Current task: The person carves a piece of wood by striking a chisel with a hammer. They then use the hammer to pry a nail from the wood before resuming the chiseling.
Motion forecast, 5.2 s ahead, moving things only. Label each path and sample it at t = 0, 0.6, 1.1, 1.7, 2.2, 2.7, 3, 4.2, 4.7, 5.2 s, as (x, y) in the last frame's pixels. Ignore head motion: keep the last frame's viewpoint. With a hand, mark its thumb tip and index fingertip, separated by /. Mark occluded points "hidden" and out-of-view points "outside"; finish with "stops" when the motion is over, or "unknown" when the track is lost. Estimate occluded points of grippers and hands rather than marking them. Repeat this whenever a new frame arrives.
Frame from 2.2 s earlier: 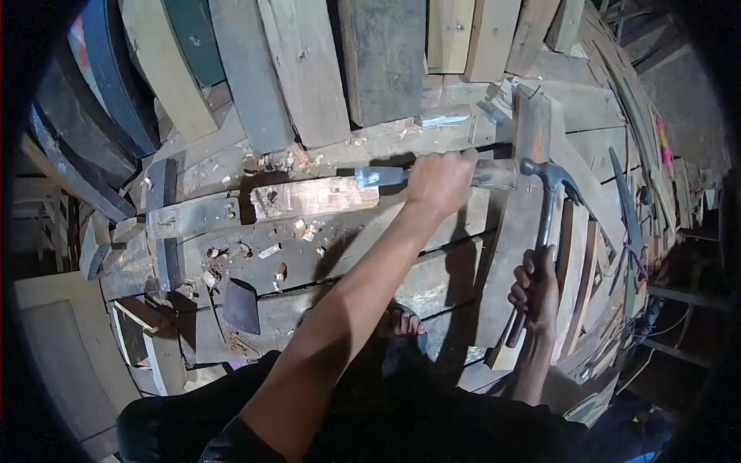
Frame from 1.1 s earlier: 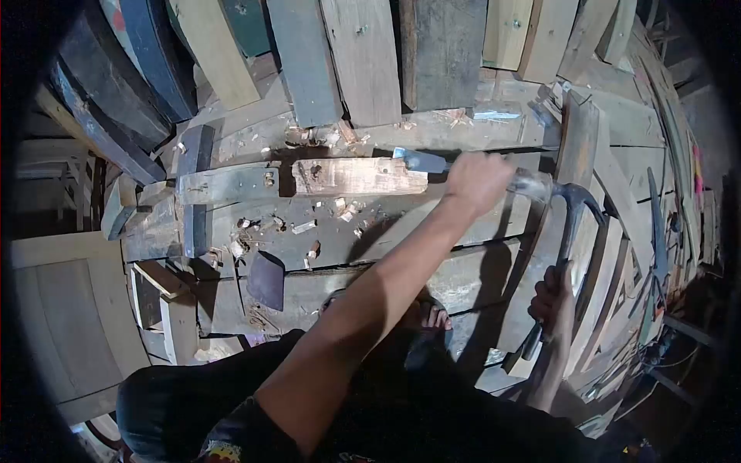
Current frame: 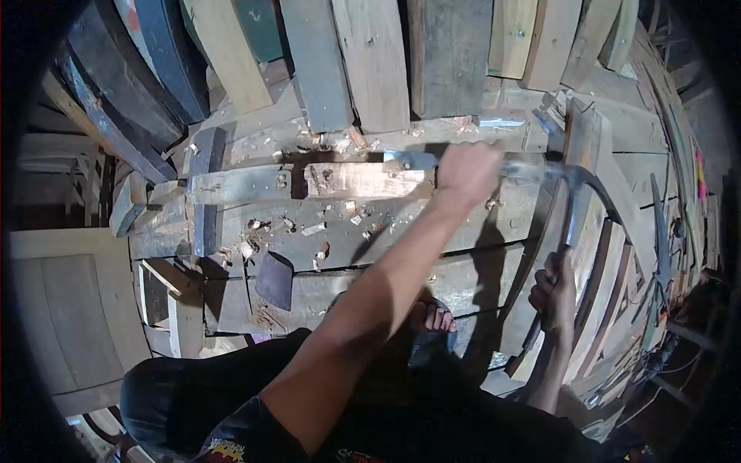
wide steel chisel with wooden handle: (465, 164) (477, 165) (477, 163) (472, 161) (468, 158) (481, 171) (460, 176) (474, 169) stops
claw hammer: (567, 235) (614, 246) (625, 249) (611, 240) (624, 245) (639, 237) (623, 238) (648, 256) (611, 240) (622, 257)
right hand: (570, 249)/(550, 269) (621, 262)/(597, 282) (622, 258)/(596, 270) (603, 253)/(574, 266) (617, 259)/(593, 268) (644, 249)/(623, 263) (629, 260)/(606, 281) (648, 281)/(618, 298) (612, 258)/(587, 278) (620, 275)/(591, 273)

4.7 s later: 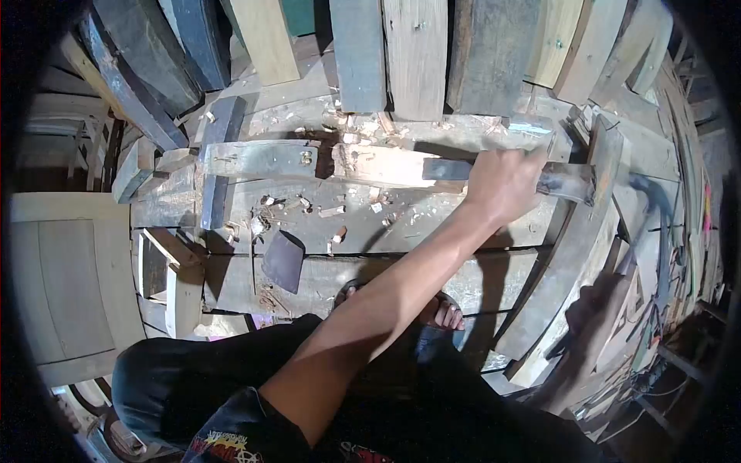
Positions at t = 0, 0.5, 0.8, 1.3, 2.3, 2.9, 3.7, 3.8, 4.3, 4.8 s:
wide steel chisel with wooden handle: (509, 175) (508, 173) (505, 174) (503, 178) (499, 179) (497, 179) (493, 177) (492, 177) (521, 187) (502, 178)
claw hammer: (629, 257) (637, 274) (651, 272) (653, 274) (644, 273) (613, 265) (647, 309) (592, 272) (637, 270) (661, 317)
left hand: (529, 179)/(532, 161) (527, 180)/(528, 164) (525, 182)/(526, 166) (523, 186)/(521, 172) (519, 189)/(521, 171) (517, 188)/(518, 169) (514, 185)/(514, 169) (510, 183)/(513, 166) (544, 195)/(546, 180) (516, 194)/(522, 170)
right hand: (628, 273)/(603, 290) (633, 290)/(607, 285) (641, 290)/(620, 306) (649, 291)/(629, 297) (645, 299)/(615, 315) (610, 294)/(582, 303) (642, 316)/(614, 318) (593, 290)/(564, 308) (633, 299)/(606, 319) (666, 320)/(640, 319)

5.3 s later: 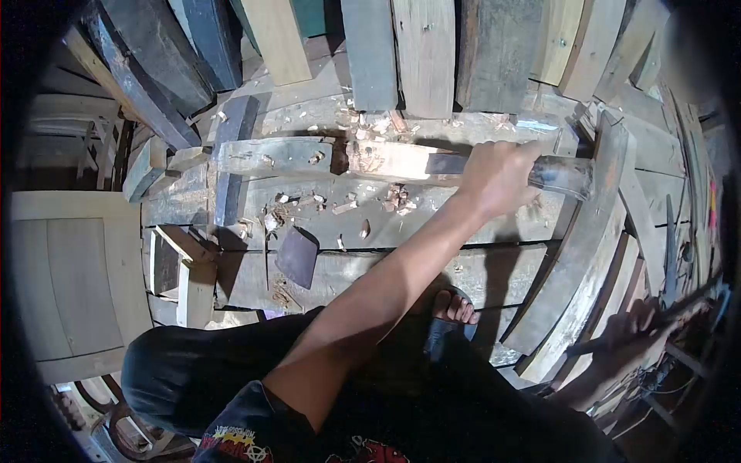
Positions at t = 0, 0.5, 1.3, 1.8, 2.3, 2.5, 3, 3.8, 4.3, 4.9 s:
wide steel chisel with wooden handle: (509, 170) (508, 172) (504, 175) (517, 173) (506, 173) (505, 171) (505, 172) (498, 175) (478, 165) (543, 203)
claw hammer: (671, 313) (664, 286) (625, 274) (668, 288) (668, 299) (659, 299) (661, 306) (587, 261) (577, 251) (621, 270)
left hand: (526, 179)/(531, 156) (525, 182)/(529, 167) (517, 185)/(519, 172) (540, 181)/(540, 161) (524, 182)/(526, 170) (526, 180)/(524, 165) (523, 183)/(529, 161) (514, 184)/(516, 172) (498, 178)/(500, 163) (560, 215)/(564, 193)
right hand: (672, 316)/(646, 315) (662, 308)/(632, 307) (610, 284)/(584, 289) (665, 307)/(641, 317) (668, 312)/(640, 319) (655, 306)/(630, 297) (663, 307)/(637, 305) (598, 277)/(573, 293) (579, 268)/(557, 288) (624, 284)/(601, 305)

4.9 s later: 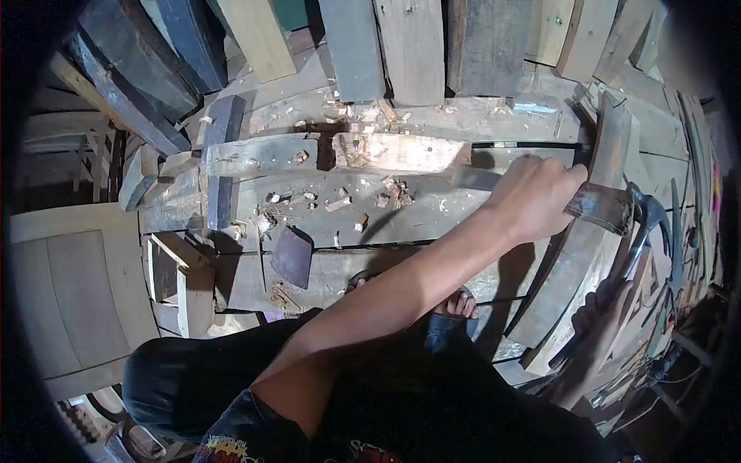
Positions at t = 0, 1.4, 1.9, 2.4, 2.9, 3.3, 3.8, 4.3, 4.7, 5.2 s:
wide steel chisel with wooden handle: (544, 193) (538, 176) (537, 177) (534, 177) (536, 175) (534, 173) (526, 174) (517, 178) (539, 182) (534, 173)
claw hammer: (629, 264) (665, 274) (660, 276) (638, 279) (622, 268) (659, 309) (671, 333) (634, 266) (623, 279) (673, 326)
left hand: (564, 206)/(567, 183) (556, 181)/(556, 169) (558, 189)/(557, 171) (557, 189)/(552, 170) (558, 180)/(554, 164) (551, 184)/(549, 167) (541, 186)/(546, 168) (546, 195)/(544, 177) (569, 203)/(558, 176) (557, 183)/(547, 166)
right hand: (632, 279)/(607, 301) (661, 297)/(633, 305) (658, 296)/(633, 310) (637, 301)/(614, 310) (624, 287)/(601, 306) (666, 315)/(638, 308) (681, 333)/(666, 313) (638, 284)/(612, 300) (634, 295)/(605, 310) (679, 329)/(655, 316)

